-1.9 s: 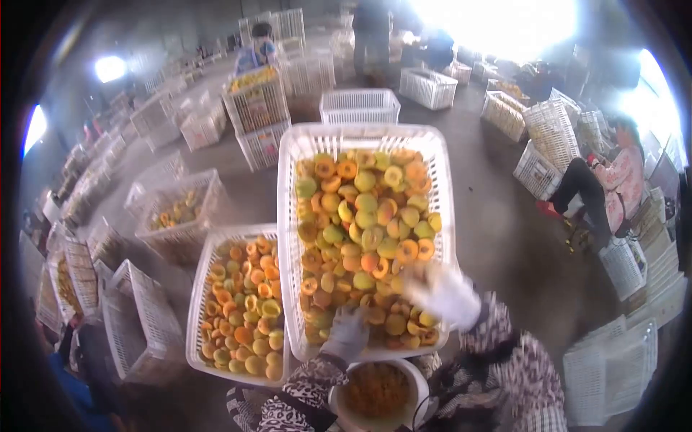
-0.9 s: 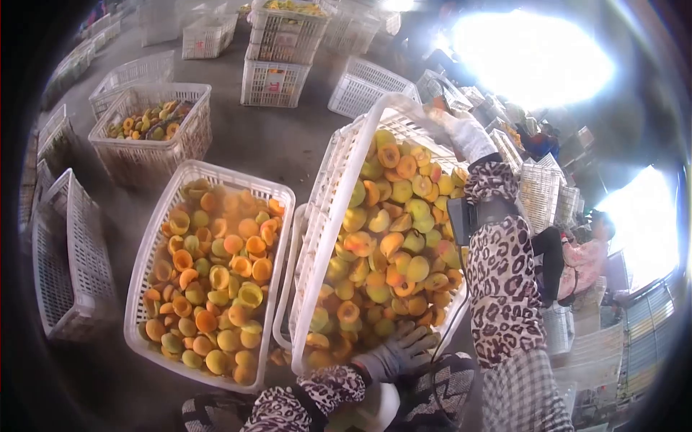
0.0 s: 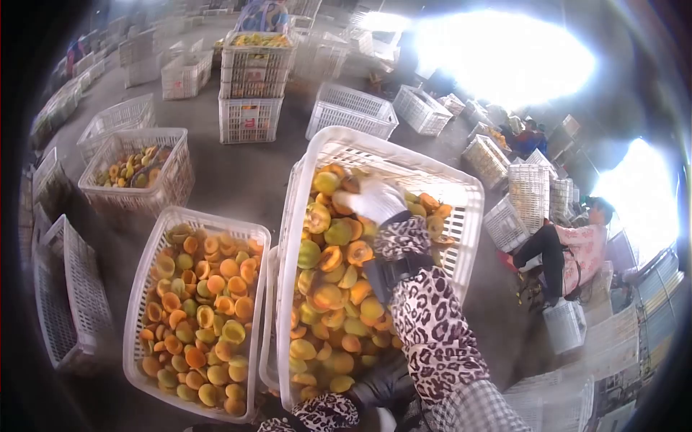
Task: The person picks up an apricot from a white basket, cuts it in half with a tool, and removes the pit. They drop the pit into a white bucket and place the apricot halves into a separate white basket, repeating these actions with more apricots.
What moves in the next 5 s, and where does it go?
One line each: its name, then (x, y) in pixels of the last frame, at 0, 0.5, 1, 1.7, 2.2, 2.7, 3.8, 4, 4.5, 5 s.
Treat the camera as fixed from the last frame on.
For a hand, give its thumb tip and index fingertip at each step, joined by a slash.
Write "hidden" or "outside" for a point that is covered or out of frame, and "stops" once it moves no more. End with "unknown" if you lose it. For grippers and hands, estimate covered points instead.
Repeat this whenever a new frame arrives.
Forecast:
pitting tool with wooden handle: (342, 239) (316, 303) (463, 343) (405, 383) (444, 423) outside (364, 428) (355, 431) outside outside
left hand: (396, 390)/(404, 368) (396, 399)/(405, 388) (395, 396)/(402, 390) (352, 403)/(353, 391) outside/(365, 416) (353, 415)/(351, 402) (375, 422)/(371, 417) (374, 417)/(372, 418) (356, 405)/(365, 413) (370, 414)/(367, 416)
right hand: (339, 195)/(356, 179) (301, 314)/(316, 302) (445, 351)/(440, 338) (400, 395)/(396, 386) outside/(437, 424) outside outside/(381, 427) outside outside outside

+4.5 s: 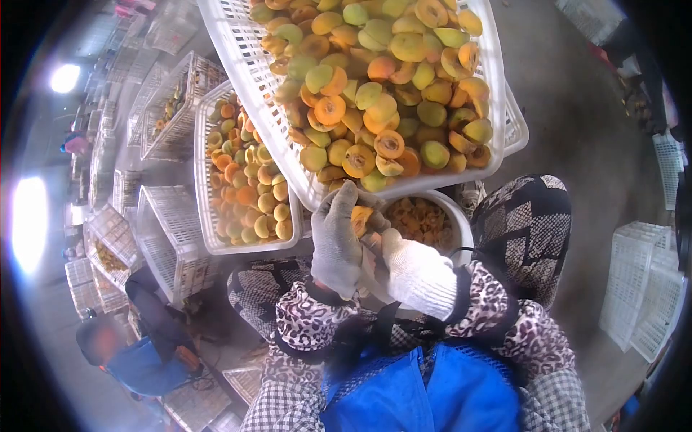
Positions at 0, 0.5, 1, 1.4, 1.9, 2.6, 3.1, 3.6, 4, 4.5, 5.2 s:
pitting tool with wooden handle: (371, 239) (371, 256) (414, 268) (409, 246) (408, 206) (364, 212) (373, 224) (443, 241) (426, 238) (400, 225) (372, 203)
apricot half: (360, 220) (371, 224) (286, 234) hidden hidden hidden hidden hidden hidden hidden hidden
apricot half: (329, 110) (329, 110) (329, 110) (329, 110) (326, 130) (348, 196) (358, 196) hidden hidden hidden hidden
apricot half: hidden hidden hidden hidden (331, 96) (331, 96) (331, 96) (331, 96) (333, 121) (336, 161) (355, 194)
left hand: (346, 185)/(370, 201) (374, 202)/(383, 209) (289, 221)/(296, 217) (303, 122)/(292, 107) (333, 117)/(317, 109) (314, 162)/(352, 172) (331, 158)/(361, 171) (243, 173)/(258, 174) (347, 93)/(354, 85) (292, 142)/(331, 125) (338, 171)/(365, 175)
right hand: (380, 265)/(385, 254) (375, 284)/(376, 285) (413, 275)/(424, 258) (412, 258)/(421, 247) (403, 237)/(411, 214) (368, 243)/(381, 228) (378, 258)/(376, 263) (449, 256)/(445, 249) (431, 251)/(444, 237) (406, 252)/(403, 225) (395, 216)/(402, 216)

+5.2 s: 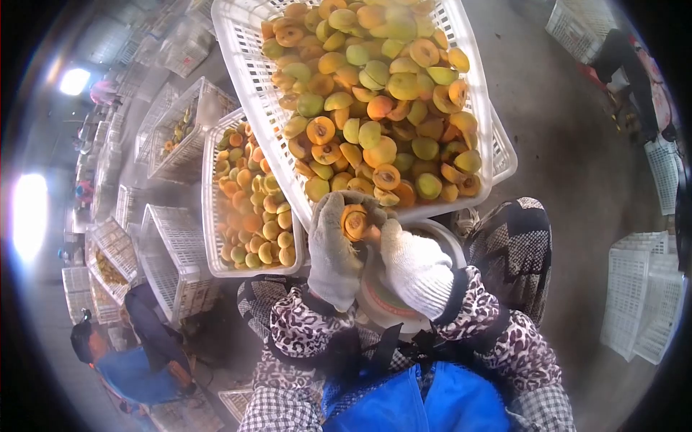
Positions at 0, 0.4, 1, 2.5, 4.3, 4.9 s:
pitting tool with wooden handle: (371, 232) (376, 238) (380, 248) (448, 259) (413, 251) (362, 245)
apricot half: (355, 221) (357, 225) (373, 223) hidden hidden hidden
apricot half: (320, 131) (320, 131) (320, 131) (320, 131) (336, 173) (335, 210)
left hand: (339, 201)/(364, 205) (335, 206)/(370, 200) (378, 205)/(376, 194) (402, 246)/(400, 239) (318, 198)/(315, 164) (315, 185)/(344, 186)
right hand: (391, 244)/(398, 244) (382, 261)/(385, 247) (380, 271)/(386, 258) (449, 266)/(454, 259) (404, 271)/(399, 259) (362, 266)/(369, 239)

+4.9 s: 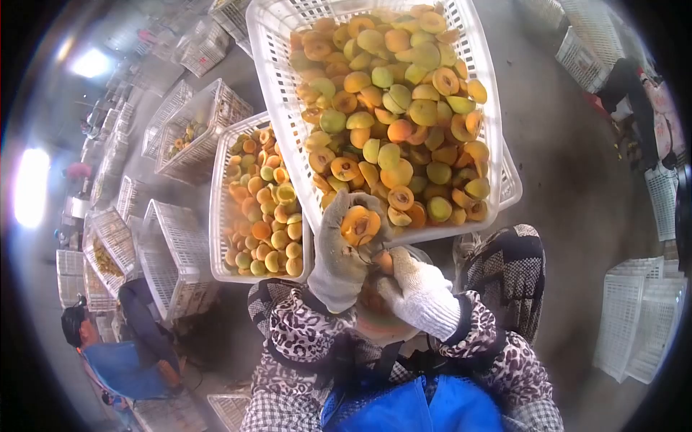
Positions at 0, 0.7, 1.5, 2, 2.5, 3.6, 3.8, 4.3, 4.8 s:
pitting tool with wooden handle: (381, 259) (381, 257) (385, 273) (408, 290) (410, 269) (378, 260) (377, 261) (378, 265) (366, 290)
apricot half: (360, 226) (365, 242) (372, 248) hidden hidden hidden hidden hidden hidden
apricot half: (344, 168) (344, 168) (344, 168) (344, 168) (352, 183) (363, 239) (370, 240) (369, 240) (347, 264)
left hand: (349, 202)/(372, 205) (355, 208)/(382, 224) (373, 219)/(389, 240) (286, 178)/(272, 169) (355, 186)/(353, 166) (351, 212)/(379, 223) (363, 207)/(386, 228) (370, 218)/(382, 226) (336, 236)/(352, 246)
right hand: (380, 278)/(386, 254) (388, 280)/(398, 260) (382, 297)/(382, 298) (414, 299)/(424, 290) (419, 288)/(421, 269) (374, 280)/(373, 275) (379, 276)/(383, 259) (374, 287)/(375, 294) (370, 313)/(365, 308)

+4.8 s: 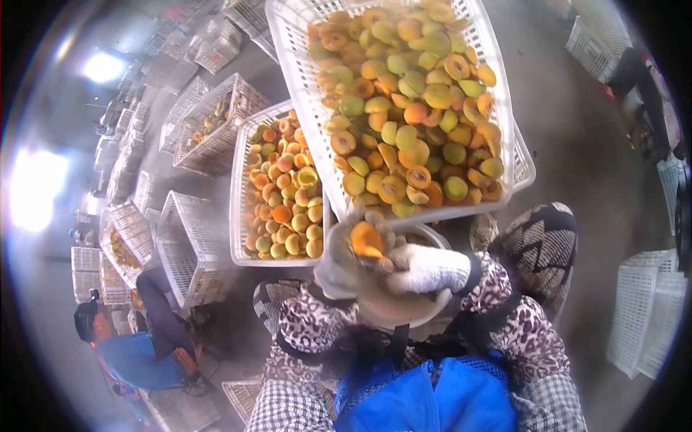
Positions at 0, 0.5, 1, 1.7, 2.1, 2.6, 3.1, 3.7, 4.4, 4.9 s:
pitting tool with wooden handle: (384, 262) (431, 267) (450, 272) (439, 268) (409, 223) (392, 228) (394, 235) (394, 242) (423, 272) (442, 241)
apricot half: hidden hidden hidden (337, 145) (364, 192) (369, 209) (379, 218) (386, 219) (269, 157) hidden
apricot pit: hidden (412, 265) (436, 268) hidden hidden hidden hidden hidden hidden hidden
left hand: (355, 210)/(370, 220) (290, 152)/(284, 148) (354, 129)/(354, 122) (333, 133)/(340, 122) (345, 181)/(359, 161) (379, 196)/(372, 190) (392, 210)/(383, 193) (394, 196)/(393, 209) (274, 143)/(264, 141) (347, 146)/(347, 127)
right hand: (388, 286)/(382, 282) (436, 270)/(442, 261) (455, 279)/(459, 266) (441, 271)/(446, 264) (402, 243)/(407, 224) (396, 248)/(404, 225) (392, 259)/(406, 241) (394, 261)/(395, 266) (432, 278)/(433, 268) (441, 259)/(447, 228)

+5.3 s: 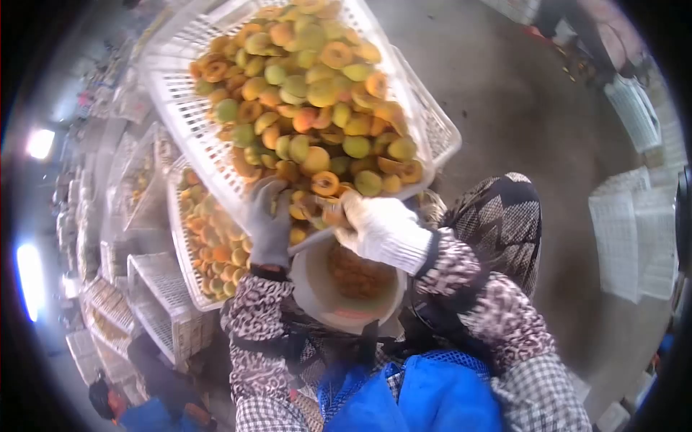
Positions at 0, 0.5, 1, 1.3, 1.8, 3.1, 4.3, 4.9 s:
pitting tool with wooden handle: (333, 216) (471, 169) hidden hidden hidden (285, 254) (296, 265) (307, 264)
apricot half: hidden hidden hidden hidden (346, 238) (250, 252) (275, 253) (291, 251)
left hand: (284, 196)/(283, 186) (309, 202)/(305, 188) (307, 208)/(299, 195) (309, 204)/(300, 187) (309, 236)/(340, 217) (224, 248)/(248, 224) (257, 235)/(278, 230) (289, 235)/(298, 231)
right hand: (349, 225)/(359, 214) (454, 174)/(453, 176) (413, 193)/(416, 196) (446, 183)/(443, 189) (358, 260)/(342, 215) (301, 269)/(299, 249) (302, 286)/(309, 271) (317, 288)/(321, 271)

